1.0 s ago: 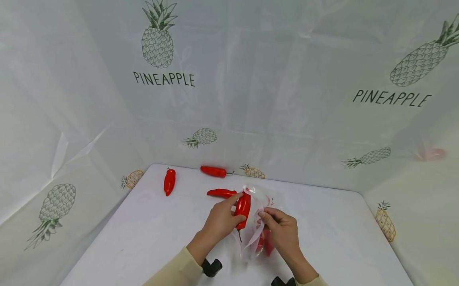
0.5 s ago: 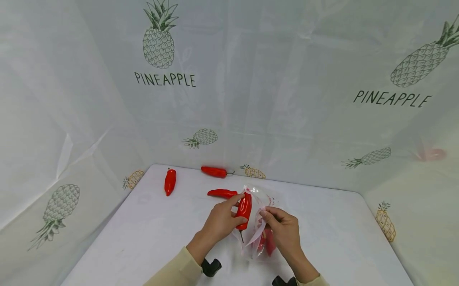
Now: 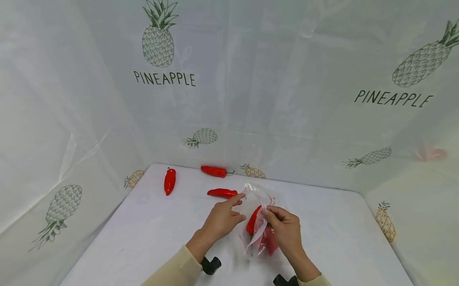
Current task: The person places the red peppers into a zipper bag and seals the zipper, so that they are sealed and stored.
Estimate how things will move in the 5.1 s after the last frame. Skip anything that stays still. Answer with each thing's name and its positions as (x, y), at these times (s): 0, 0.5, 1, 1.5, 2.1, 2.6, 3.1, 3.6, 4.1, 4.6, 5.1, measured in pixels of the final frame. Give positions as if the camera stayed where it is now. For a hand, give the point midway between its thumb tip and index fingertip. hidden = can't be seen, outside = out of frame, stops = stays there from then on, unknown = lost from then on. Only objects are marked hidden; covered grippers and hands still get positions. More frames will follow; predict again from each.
red pepper: (170, 181) (170, 181) (170, 181) (170, 181) (170, 181) (169, 181) (170, 181) (170, 182) (170, 184) (179, 186) (199, 196)
left hand: (247, 209) (244, 207) (227, 200) (185, 176) (167, 167) (168, 172) (168, 176) (168, 179) (167, 180) (178, 182) (199, 190)

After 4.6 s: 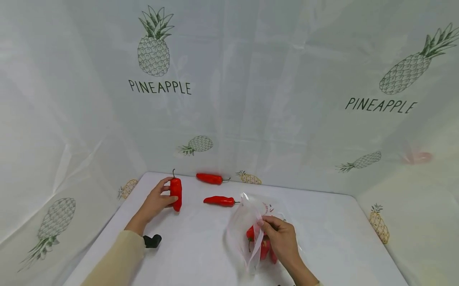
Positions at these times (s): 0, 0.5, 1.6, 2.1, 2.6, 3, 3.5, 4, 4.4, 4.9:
red pepper: (176, 194) (197, 203) (229, 234) (235, 230) (239, 226) (242, 230) (244, 228) (247, 230) stops
left hand: (173, 189) (195, 198) (233, 226) (238, 223) (241, 219) (245, 223) (246, 221) (246, 218) (236, 211) (221, 196)

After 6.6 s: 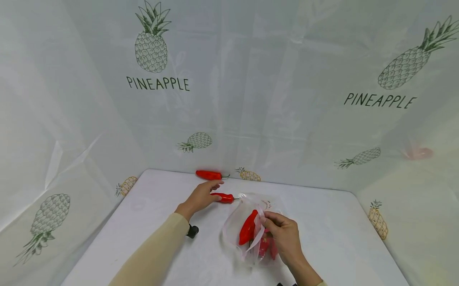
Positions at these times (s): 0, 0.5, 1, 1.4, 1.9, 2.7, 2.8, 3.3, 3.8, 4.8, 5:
red pepper: (223, 198) (225, 197) (223, 198) (221, 194) (218, 203) (217, 208) (217, 209) (220, 221) (226, 238) (237, 226) (238, 226)
left hand: (223, 193) (227, 197) (225, 199) (224, 193) (222, 196) (219, 199) (219, 200) (224, 210) (234, 231) (241, 217) (241, 217)
right hand: (263, 218) (264, 219) (264, 220) (263, 219) (263, 219) (261, 219) (261, 219) (259, 219) (260, 219) (253, 223) (252, 222)

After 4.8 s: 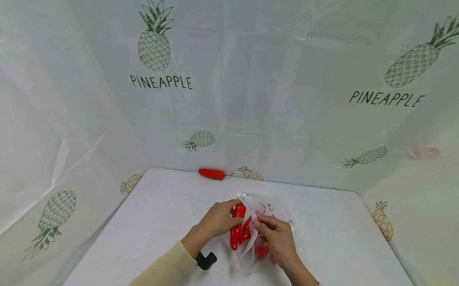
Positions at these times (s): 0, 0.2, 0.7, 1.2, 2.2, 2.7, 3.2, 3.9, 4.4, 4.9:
red pepper: (237, 225) (239, 225) (247, 224) stops
left hand: (243, 216) (244, 216) (248, 217) (247, 216) (245, 216) (244, 216) (242, 213) (224, 188) (221, 181) (220, 177)
right hand: (256, 222) (254, 221) (262, 214) (262, 216) (261, 219) (262, 220) (263, 219) (263, 220) stops

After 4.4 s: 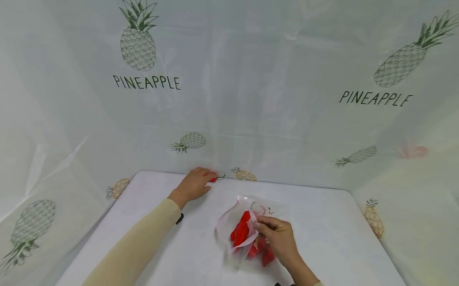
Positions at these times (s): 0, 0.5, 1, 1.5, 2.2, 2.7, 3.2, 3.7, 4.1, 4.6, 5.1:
red pepper: (209, 177) (209, 177) (207, 178) (206, 183) (205, 187) (205, 195) (211, 214) (223, 229) (225, 236) (233, 230) (235, 235)
left hand: (213, 184) (211, 180) (208, 180) (206, 184) (206, 187) (210, 197) (218, 216) (230, 231) (236, 222) (240, 218) (244, 229)
right hand: (256, 225) (257, 227) (257, 227) (256, 228) (255, 225) (254, 224) (253, 221) (251, 223) (247, 224) (244, 223) (247, 221)

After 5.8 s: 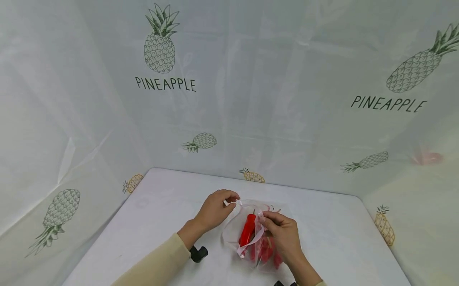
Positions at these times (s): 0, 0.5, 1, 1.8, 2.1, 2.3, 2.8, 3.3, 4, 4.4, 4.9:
left hand: (239, 205) (245, 210) (243, 208) (239, 205) (234, 205) (236, 206) (239, 210) (239, 205) (240, 203) (239, 199) (238, 195)
right hand: (263, 219) (265, 219) (268, 217) (265, 217) (265, 217) (264, 217) (264, 219) (260, 223) (257, 225) (260, 241) (246, 265)

